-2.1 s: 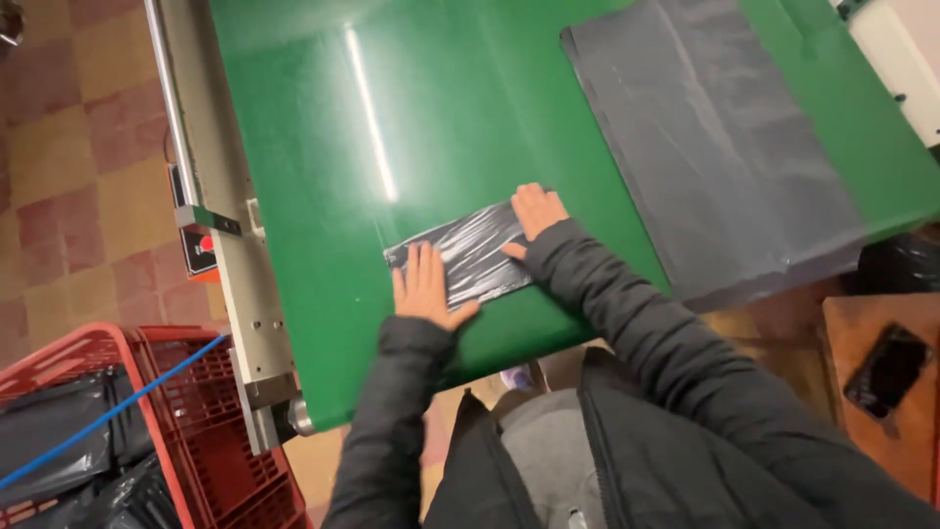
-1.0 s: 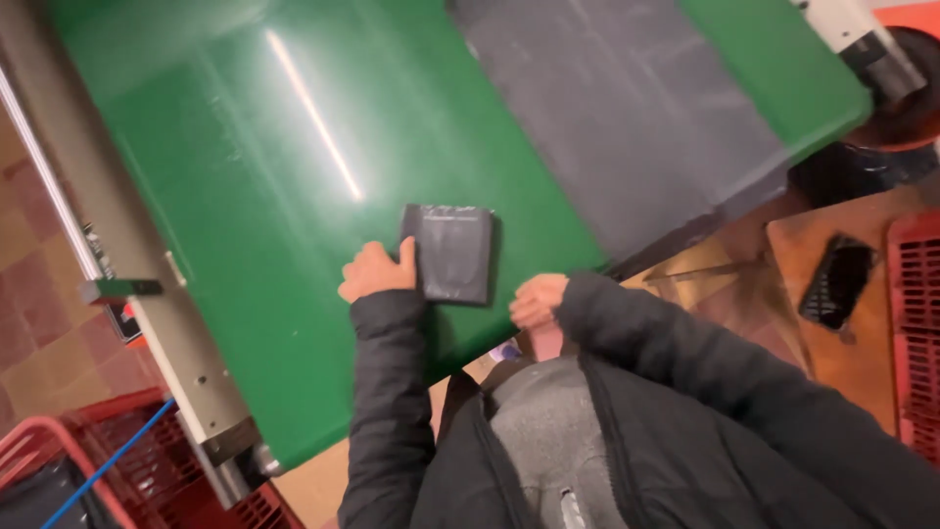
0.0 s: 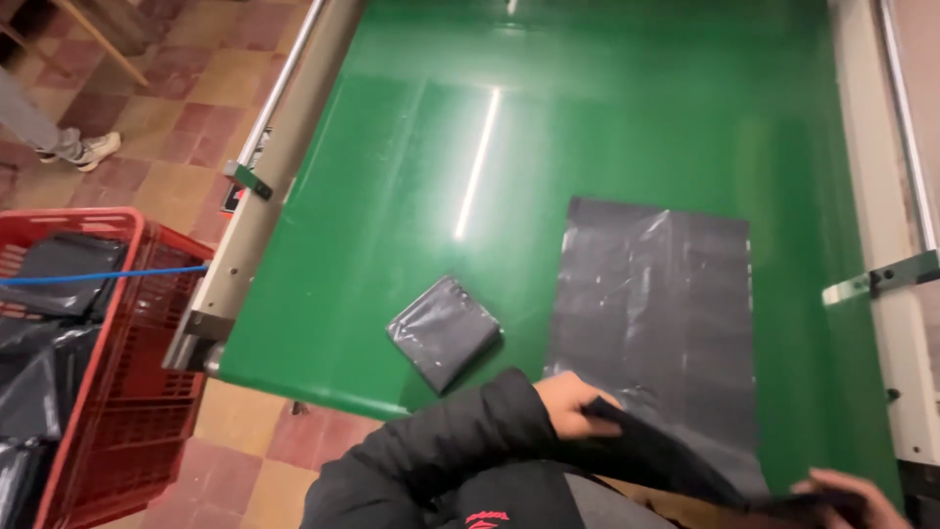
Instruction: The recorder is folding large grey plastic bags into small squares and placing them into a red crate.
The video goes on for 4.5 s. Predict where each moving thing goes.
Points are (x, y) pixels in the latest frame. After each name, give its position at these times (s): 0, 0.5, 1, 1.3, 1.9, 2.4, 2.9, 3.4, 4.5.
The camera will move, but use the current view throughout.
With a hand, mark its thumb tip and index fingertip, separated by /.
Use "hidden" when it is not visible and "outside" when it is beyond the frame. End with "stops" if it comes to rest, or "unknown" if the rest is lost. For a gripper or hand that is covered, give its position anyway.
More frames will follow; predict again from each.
grey plastic bag: (444, 332) (444, 332) (444, 332) (444, 332) (444, 332) (444, 332) (444, 332) hidden (596, 517)
grey plastic bag: (654, 353) (607, 292) (611, 283) (608, 282) (626, 298) (631, 365) (655, 365) (501, 336) outside
left hand: (610, 434)/(622, 422) (553, 227)/(542, 222) (569, 223)/(548, 204) (534, 225)/(564, 247) (572, 334)/(580, 298) (622, 331)/(616, 361) (638, 340)/(621, 322) (479, 323)/(466, 304) outside
right hand: (818, 492)/(818, 465) (689, 235)/(695, 225) (652, 234)/(664, 217) (655, 243)/(661, 235) (676, 337)/(673, 329) (627, 410)/(610, 392) (661, 403)/(658, 387) (523, 362)/(537, 326) outside

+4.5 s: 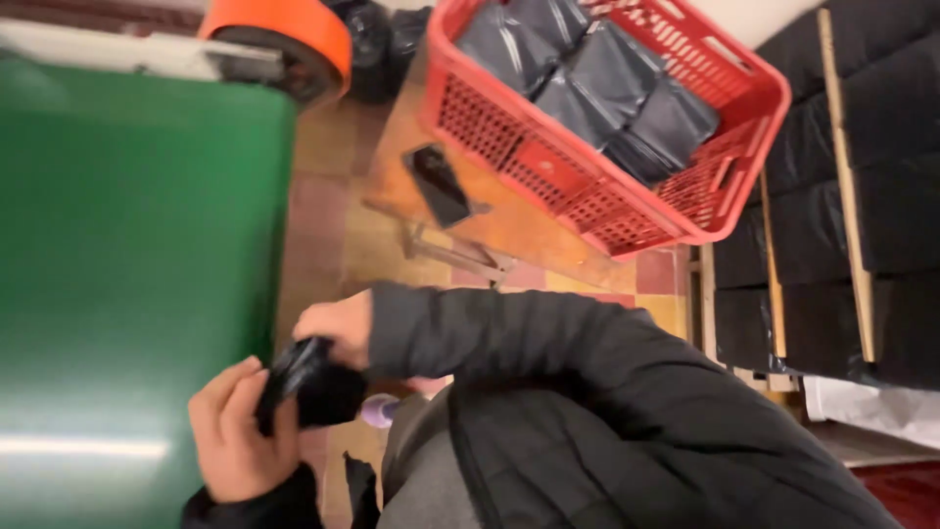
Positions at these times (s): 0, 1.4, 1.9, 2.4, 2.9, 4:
left hand: (281, 391)/(251, 378) (357, 414)/(329, 402) outside outside outside outside
right hand: (336, 347)/(305, 328) (424, 125)/(423, 93) (334, 503)/(262, 510) outside outside outside

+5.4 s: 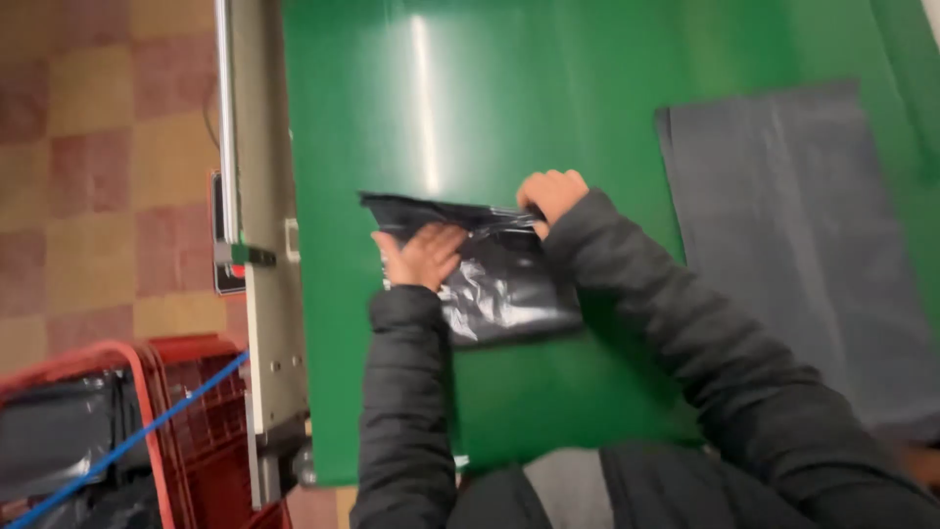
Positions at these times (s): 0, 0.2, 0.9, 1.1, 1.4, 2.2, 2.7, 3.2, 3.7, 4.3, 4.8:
grey plastic bag: (492, 275) (483, 293) (531, 334) (571, 365) (563, 347) (519, 331) stops
grey plastic bag: (801, 264) (801, 264) (801, 264) (801, 264) (801, 264) (802, 305) (820, 306) (708, 254) (734, 236) (776, 266) (797, 294)
left hand: (389, 232)/(443, 225) (372, 253)/(417, 242) (485, 384)/(483, 383) (544, 410)/(537, 404) (515, 325)/(509, 330) (749, 475)/(792, 458) (797, 439)/(792, 426) (612, 203)/(596, 198) (700, 219)/(690, 206) (717, 315)/(692, 275) (753, 339)/(741, 335)
right hand: (535, 225)/(529, 212) (559, 321)/(550, 314) (527, 378)/(518, 361) (538, 411)/(525, 391) (576, 380)/(572, 361) (822, 474)/(788, 457) outside (776, 170)/(787, 134) (786, 159)/(783, 143) (833, 305)/(831, 290) (730, 366)/(710, 341)

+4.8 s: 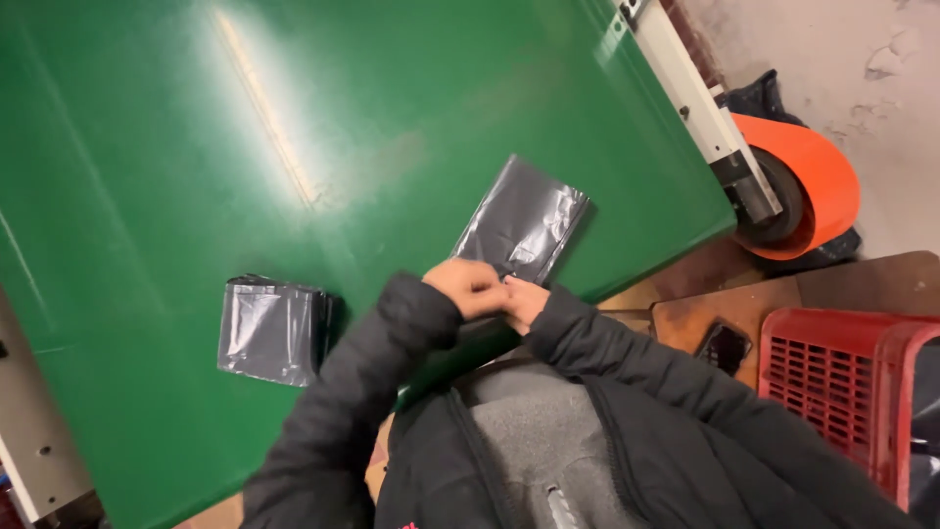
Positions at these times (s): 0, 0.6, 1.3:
grey plastic bag: (514, 235) (561, 243) (404, 262)
left hand: (494, 287)/(491, 285) (524, 228)/(508, 218) (370, 250)/(345, 238)
right hand: (507, 313)/(486, 295) (545, 273)/(547, 239) (425, 279)/(442, 236)

